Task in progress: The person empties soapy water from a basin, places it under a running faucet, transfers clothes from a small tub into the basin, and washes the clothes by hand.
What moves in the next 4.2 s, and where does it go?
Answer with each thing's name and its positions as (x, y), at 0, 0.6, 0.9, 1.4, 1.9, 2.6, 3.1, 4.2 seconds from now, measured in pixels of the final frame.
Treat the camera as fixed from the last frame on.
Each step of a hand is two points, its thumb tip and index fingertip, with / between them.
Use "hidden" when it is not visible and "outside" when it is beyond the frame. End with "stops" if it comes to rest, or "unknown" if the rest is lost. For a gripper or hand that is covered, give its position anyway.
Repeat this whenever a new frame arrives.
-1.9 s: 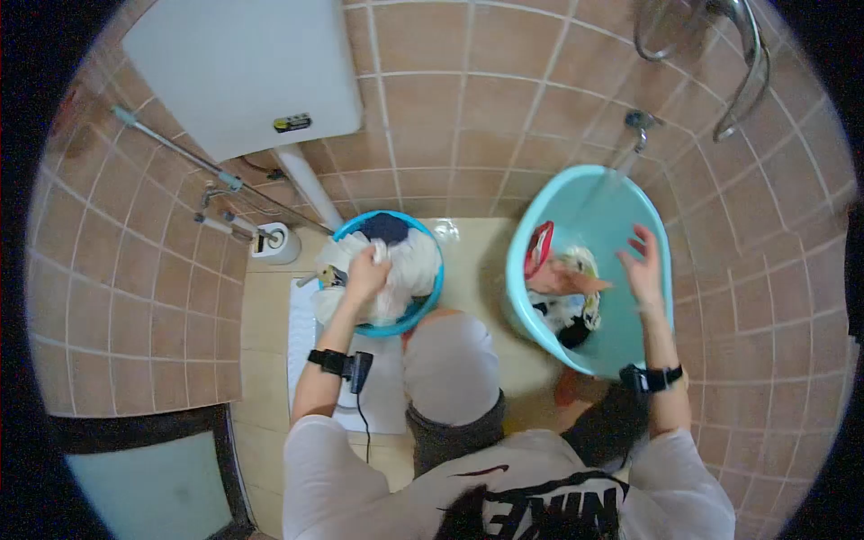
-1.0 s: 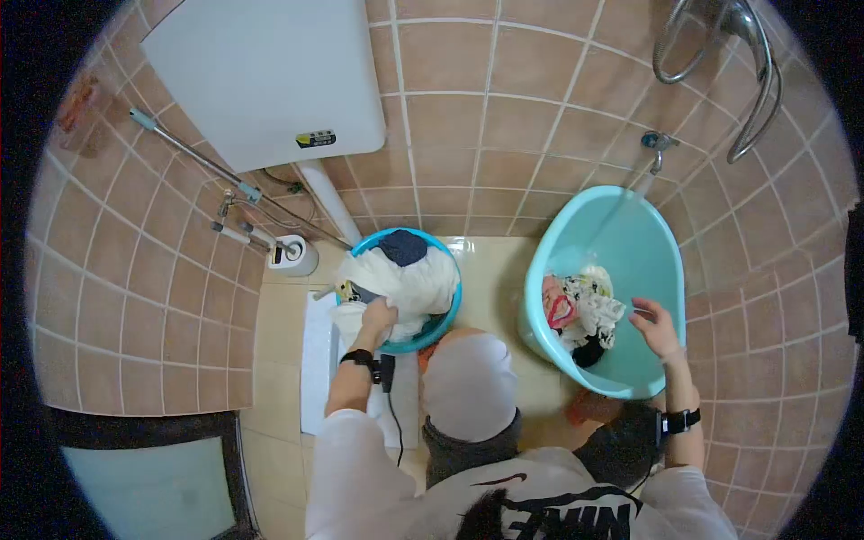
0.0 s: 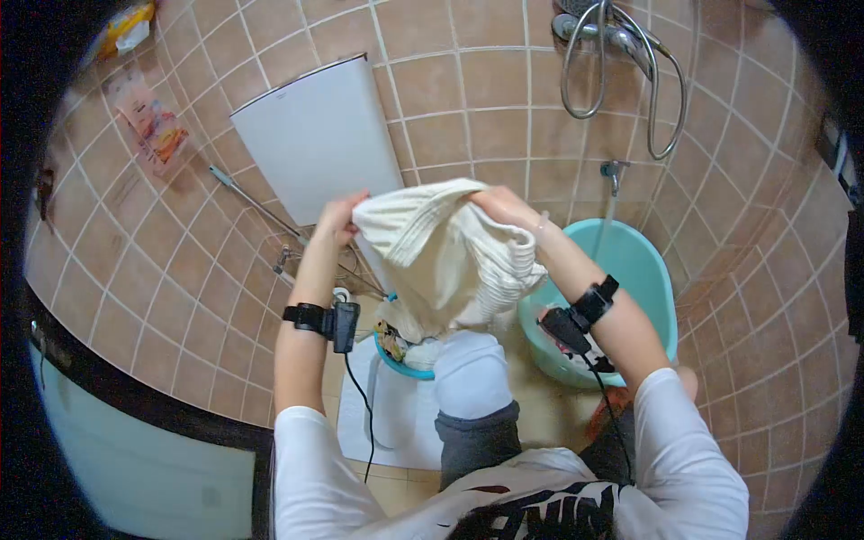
cream trousers: (445, 256) (409, 307) (385, 295) (394, 311) (406, 320) (414, 322) (412, 298) (444, 318)
left hand: (365, 187)/(366, 193) (398, 272)/(409, 268) (394, 258)/(408, 251) (406, 300)/(406, 294) (418, 300)/(419, 297) (418, 312)/(412, 301) (414, 318)/(401, 296) (447, 320)/(436, 298)
right hand: (470, 193)/(460, 197) (402, 268)/(399, 272) (428, 264)/(421, 246) (427, 349)/(437, 347) (395, 282)/(394, 293) (412, 279)/(416, 286) (430, 285)/(439, 281) (417, 286)/(426, 283)

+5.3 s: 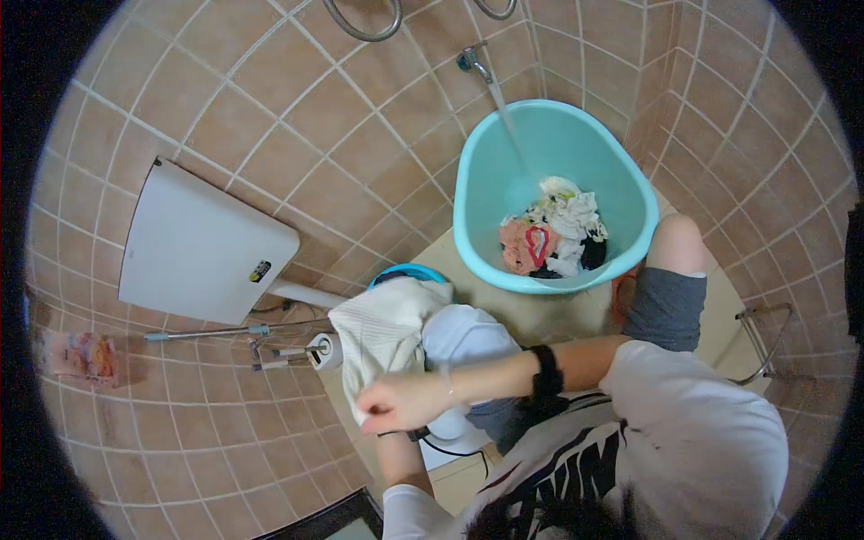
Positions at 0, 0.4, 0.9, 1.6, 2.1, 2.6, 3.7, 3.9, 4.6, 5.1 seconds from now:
cream trousers: (381, 335) (349, 335) (311, 286) (489, 220) (642, 191) (629, 202) (552, 247) (553, 261) (567, 281) (544, 281)
right hand: (370, 421)/(377, 412) (402, 379)/(383, 339) (269, 158)/(274, 141) outside (671, 85)/(670, 76) (663, 215)/(651, 211) (572, 219)/(569, 229) (568, 218)/(559, 231) (566, 241)/(556, 256) (554, 228)/(553, 233)

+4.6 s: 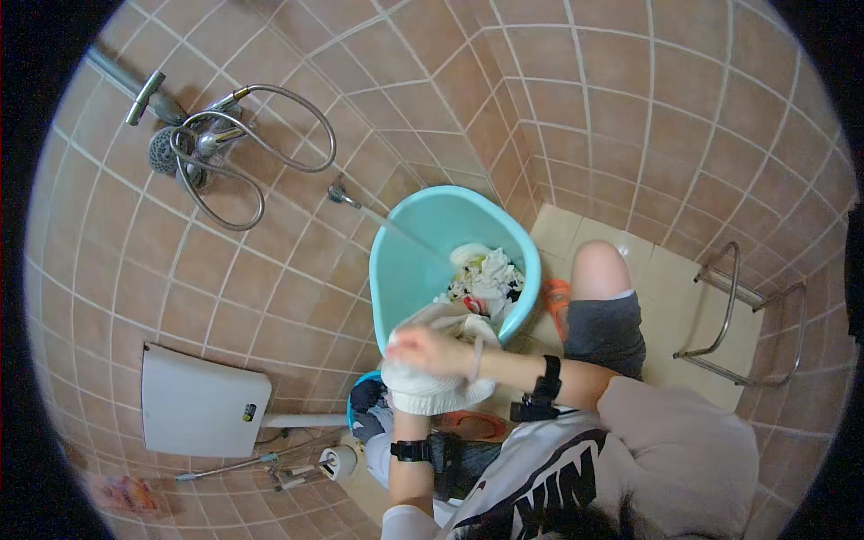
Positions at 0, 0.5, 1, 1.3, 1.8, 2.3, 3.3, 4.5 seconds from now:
cream trousers: (435, 367) (423, 368) (427, 357) (429, 343) (421, 310) (392, 302) (466, 308) (466, 308)
bunch of dark gray and patterned clothes: (367, 425) (367, 425) (367, 425) (367, 425) (367, 425) (367, 425) (365, 429) (338, 290)
left hand: (423, 333)/(415, 315) (417, 342)/(406, 325) (418, 342)/(405, 323) (430, 341)/(414, 321) (432, 294)/(428, 274) (215, 351)/(228, 352) (342, 417)/(335, 422) (263, 358)/(279, 344)
right hand: (389, 352)/(398, 360) (399, 336)/(409, 335) (393, 327)/(407, 316) (396, 397)/(400, 393) (439, 343)/(434, 301) (516, 200)/(517, 200) (409, 385)/(397, 360) (418, 379)/(407, 360)

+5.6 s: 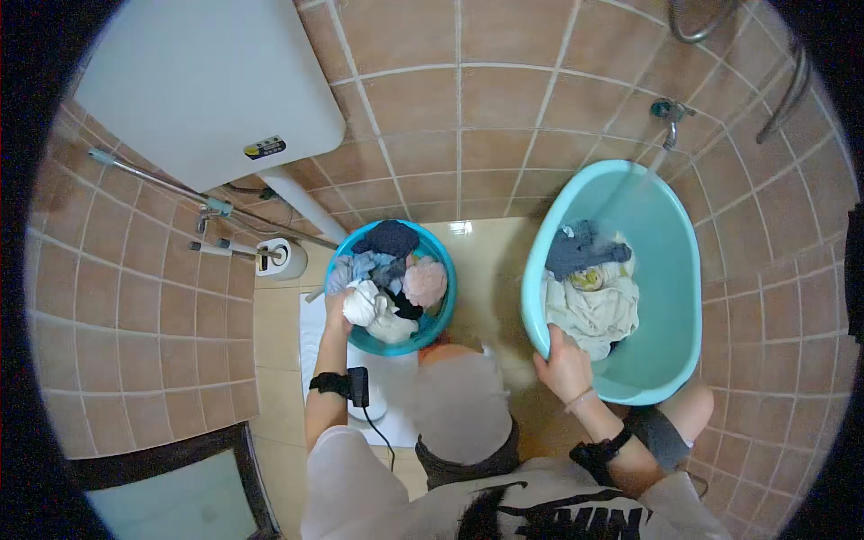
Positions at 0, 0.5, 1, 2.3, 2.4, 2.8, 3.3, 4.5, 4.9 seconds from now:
bunch of white, blue and gray clothes: (371, 294) (321, 286) (656, 48) (611, 269) stops
bunch of navy and pale pink clothes: (409, 262) (409, 262) (409, 262) (415, 269) (415, 268) (397, 294) (599, 202) (606, 291) (606, 291)
bunch of pink, yellow and black clothes: hidden hidden hidden (367, 283) (367, 283) (367, 283) (367, 283) (398, 280) (357, 287)
left hand: (370, 284)/(362, 269) (250, 223)/(245, 169) unknown

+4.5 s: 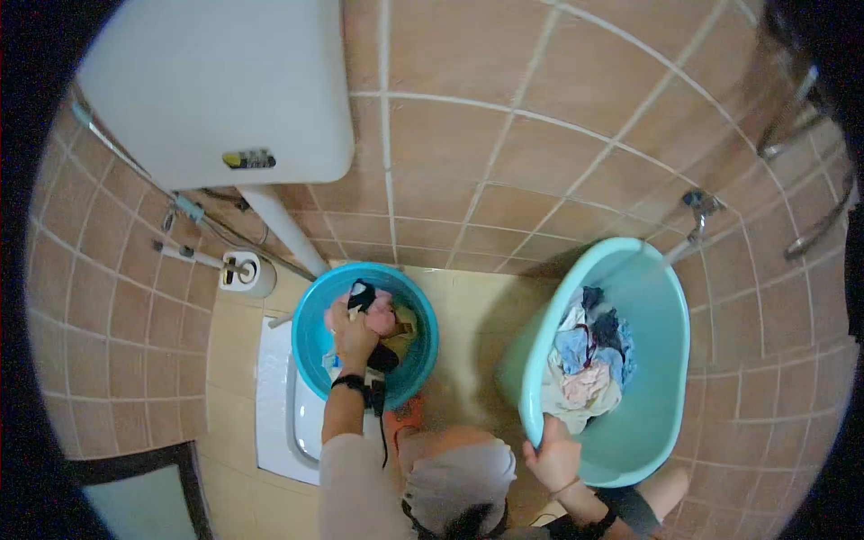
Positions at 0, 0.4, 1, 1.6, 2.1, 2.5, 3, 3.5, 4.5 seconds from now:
bunch of pink, yellow and black clothes: (374, 324) (333, 337) (685, 257) (590, 352) stops
bunch of white and pink clothes: hidden (372, 371) (372, 371) (372, 371) (351, 327) (370, 343) (379, 363) (387, 343) (639, 390)
left hand: (371, 316)/(366, 306) (316, 352)/(318, 333) (836, 336)/(806, 307) (364, 338)/(357, 319) (372, 353)/(367, 318) (387, 346)/(372, 317) (375, 344)/(356, 330) (316, 338)/(344, 318) (354, 400)/(364, 399)
right hand: (529, 440)/(545, 420) (538, 446)/(555, 431) (542, 448)/(558, 434) (542, 442)/(553, 426) (529, 439)/(543, 415) (529, 438)/(542, 412) (530, 440)/(547, 417) (539, 441)/(554, 429) (554, 450)/(562, 442)

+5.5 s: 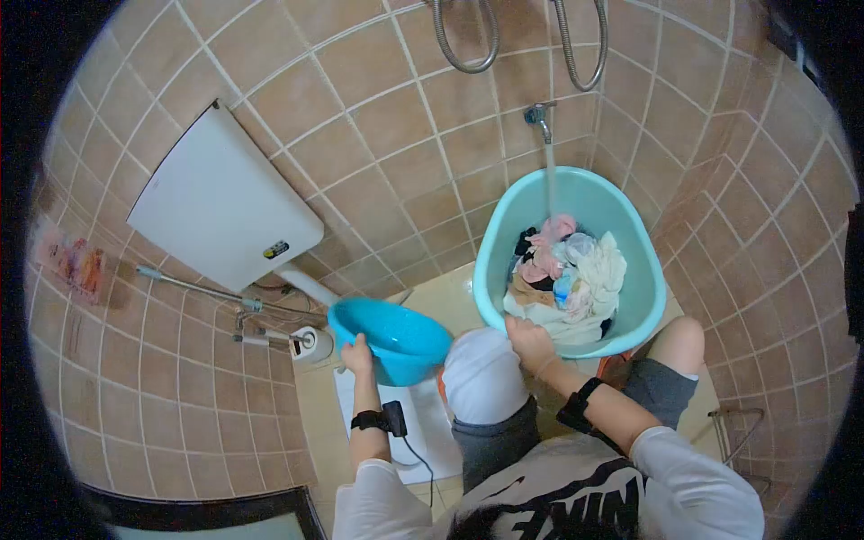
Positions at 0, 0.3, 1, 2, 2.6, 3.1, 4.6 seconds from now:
round blue plastic basin: (390, 340) (342, 320) (510, 222) (556, 213) (579, 260) (597, 234) (590, 186)
left hand: (359, 333)/(361, 339) (366, 349)/(357, 357) (447, 203)/(448, 212) (511, 196)/(509, 200) (547, 300)/(542, 292) (544, 280)/(537, 271) (564, 258)/(552, 260)
right hand: (516, 328)/(516, 324) (516, 336)/(516, 325) (612, 189)/(596, 199) (634, 195)/(628, 197) (659, 311)/(650, 297) (685, 276)/(682, 255) (694, 230)/(693, 198)

